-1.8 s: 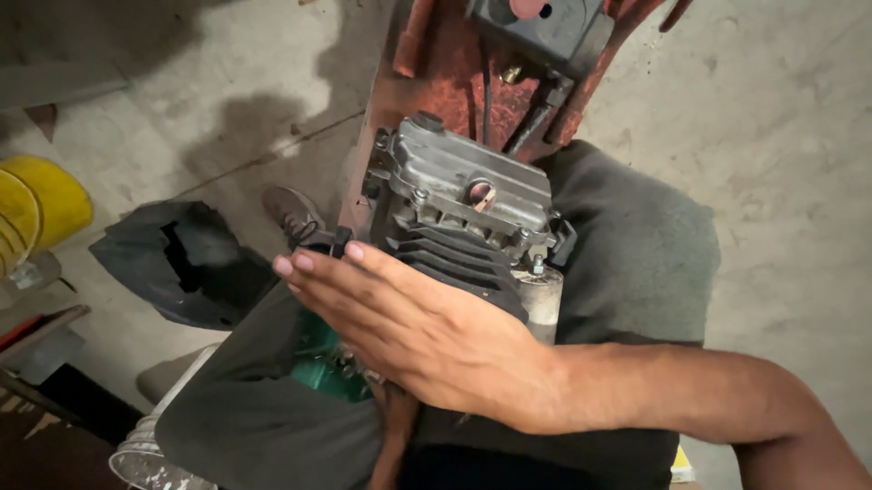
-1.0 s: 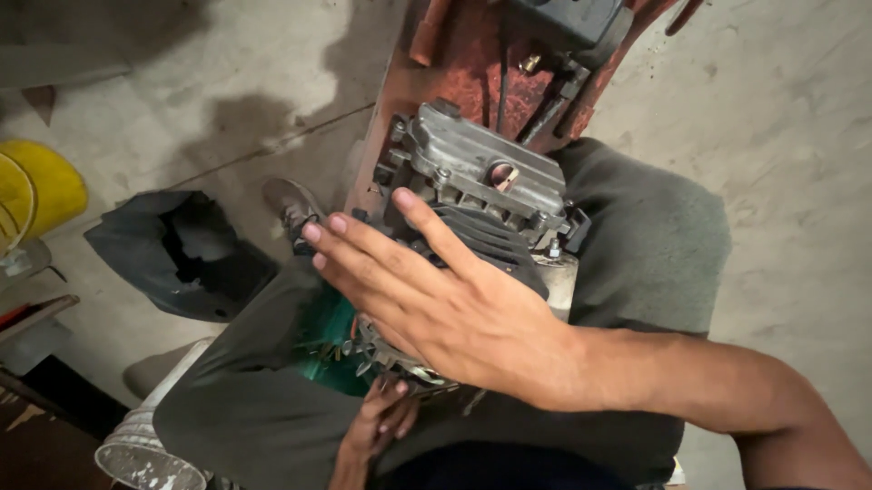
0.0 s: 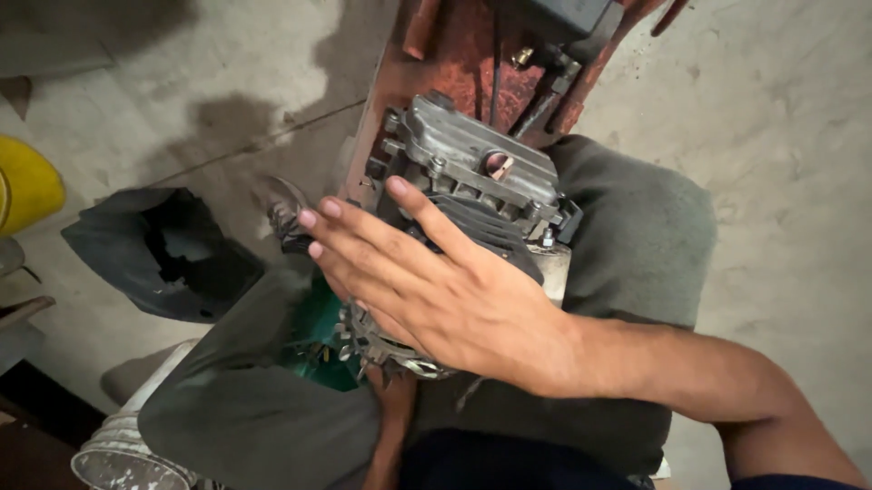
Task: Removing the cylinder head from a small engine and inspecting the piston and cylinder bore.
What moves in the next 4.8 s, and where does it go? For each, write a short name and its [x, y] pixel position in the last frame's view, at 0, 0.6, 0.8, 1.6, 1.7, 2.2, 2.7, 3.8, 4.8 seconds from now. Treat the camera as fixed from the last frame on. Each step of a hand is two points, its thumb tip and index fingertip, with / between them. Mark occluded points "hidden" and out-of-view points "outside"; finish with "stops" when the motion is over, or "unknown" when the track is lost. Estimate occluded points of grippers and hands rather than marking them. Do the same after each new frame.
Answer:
red air compressor with exposed cylinder: [463, 211] [445, 233] [444, 233] [449, 225] [449, 228] [448, 231] [450, 228] [447, 226] [454, 234]
black motor cooling fan: [379, 357] [399, 326] [394, 329] [392, 313] [394, 328] [393, 328] [389, 331] [390, 330] [395, 303]
left hand: [432, 344]/[435, 346] [417, 345]/[416, 365] [398, 342]/[404, 349] [417, 335]/[418, 336] [420, 344]/[406, 381] [395, 342]/[401, 346] [378, 344]/[381, 344] [411, 348]/[398, 374] [413, 318]/[410, 306]
right hand: [370, 307]/[314, 239] [364, 261]/[356, 153] [366, 250]/[356, 160] [367, 252]/[356, 158] [369, 256]/[358, 160] [349, 242]/[360, 156] [357, 232]/[367, 151] [360, 231]/[363, 151] [349, 245]/[374, 137]

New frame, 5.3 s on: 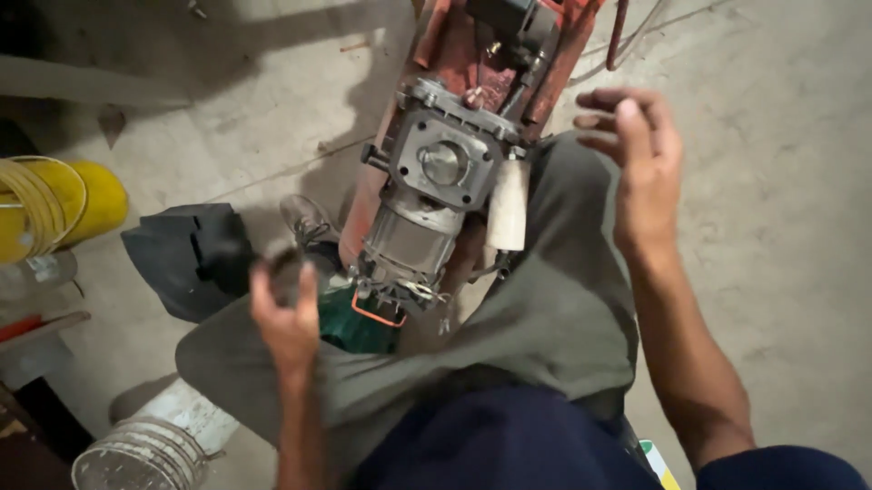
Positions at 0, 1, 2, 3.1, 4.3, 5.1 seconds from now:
red air compressor with exposed cylinder: [447, 166] [465, 140] [461, 143] [458, 121] [453, 121] [463, 107]
left hand: [311, 272]/[287, 253] [311, 298]/[280, 283] [293, 312]/[264, 306] [294, 299]/[273, 293] [287, 302]/[268, 298] [285, 304]/[267, 298]
right hand: [629, 111]/[602, 94] [558, 79]/[552, 67] [525, 103]/[528, 84] [522, 80]/[524, 70] [484, 61]/[501, 41] [479, 72]/[488, 54]

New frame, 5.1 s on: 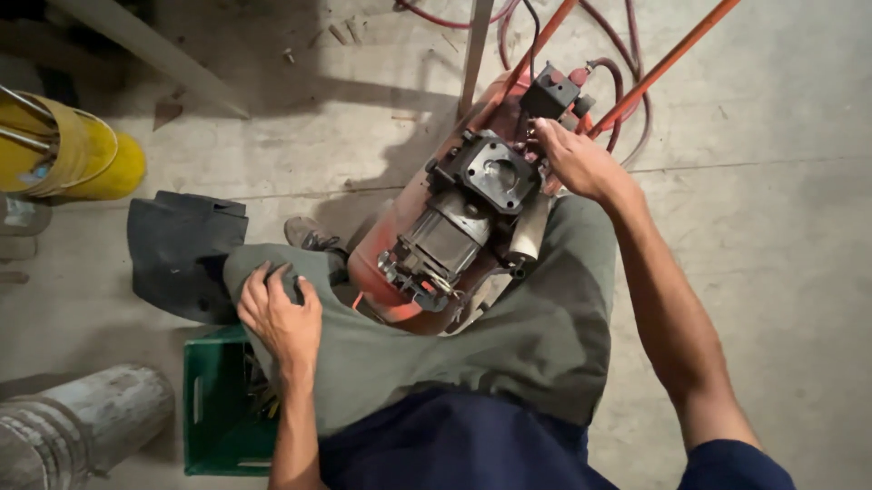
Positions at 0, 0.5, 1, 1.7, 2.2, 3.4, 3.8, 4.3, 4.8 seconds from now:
left hand: [301, 281]/[291, 267] [302, 285]/[292, 271] [304, 281]/[294, 267] [308, 281]/[296, 268] [312, 277]/[299, 265] [420, 306]/[408, 297] [385, 277]/[419, 303] [390, 282]/[391, 296] [376, 278]/[392, 282]
right hand: [543, 127]/[538, 130] [495, 108]/[522, 132] [495, 108]/[524, 129] [501, 114]/[528, 131] [509, 115]/[521, 140] [505, 116]/[511, 131] [502, 118]/[512, 132] [504, 117]/[502, 142] [502, 119]/[512, 129]

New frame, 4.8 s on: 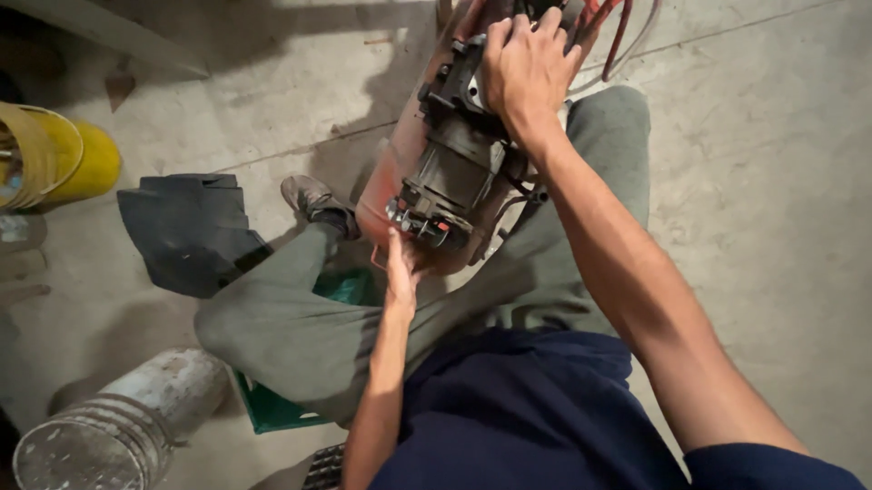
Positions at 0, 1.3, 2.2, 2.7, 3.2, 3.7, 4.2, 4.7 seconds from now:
left hand: [391, 236]/[409, 233] [396, 231]/[399, 260] [395, 204]/[401, 205] [387, 199]/[402, 204] [439, 246]/[438, 244] [417, 223]/[430, 251] [406, 225]/[402, 246] [452, 260]/[382, 225]

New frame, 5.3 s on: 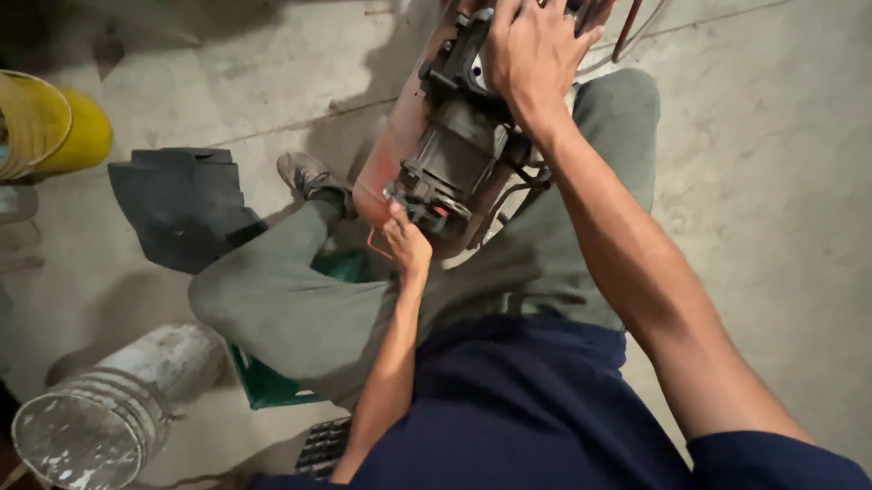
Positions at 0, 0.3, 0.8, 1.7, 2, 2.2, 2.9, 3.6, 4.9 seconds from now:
left hand: [405, 222]/[398, 210] [401, 228]/[427, 240] [423, 226]/[413, 218] [414, 231]/[403, 244] [417, 238]/[394, 229] [439, 250]/[374, 204] [405, 230]/[412, 217] [401, 236]/[390, 247] [410, 231]/[418, 242]

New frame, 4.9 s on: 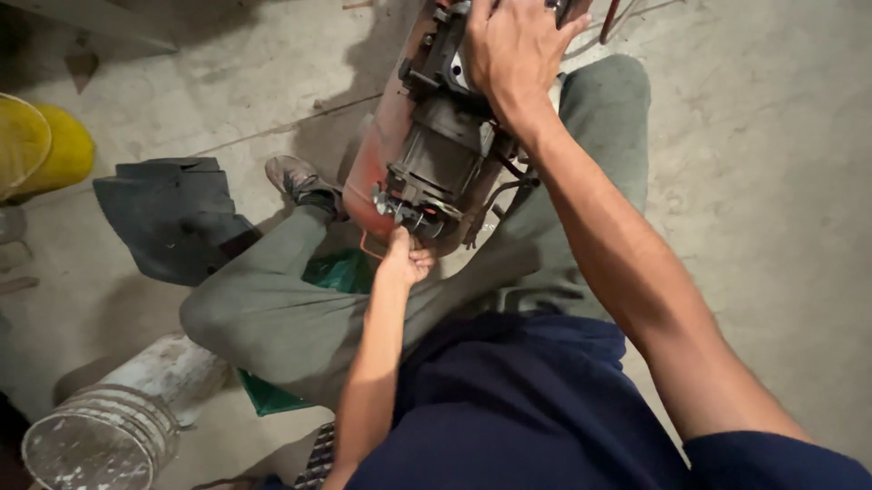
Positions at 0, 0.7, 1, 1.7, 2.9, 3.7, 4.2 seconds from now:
red air compressor with exposed cylinder: [461, 82] [461, 82] [461, 82] [461, 82] [461, 82] [461, 82] [481, 108]
black motor cooling fan: [405, 214] [415, 214] [415, 214] [415, 214] [401, 228] [434, 220] [429, 231]
left hand: [403, 225]/[411, 236] [208, 303]/[272, 284] [203, 361]/[249, 317] [329, 264]/[326, 257] [387, 220]/[394, 217] [436, 251]/[426, 236] [397, 218]/[381, 211]
right hand: outside/[498, 13] outside outside [745, 70]/[683, 46] [743, 64]/[678, 33] [733, 45]/[680, 29] [607, 37]/[597, 50]

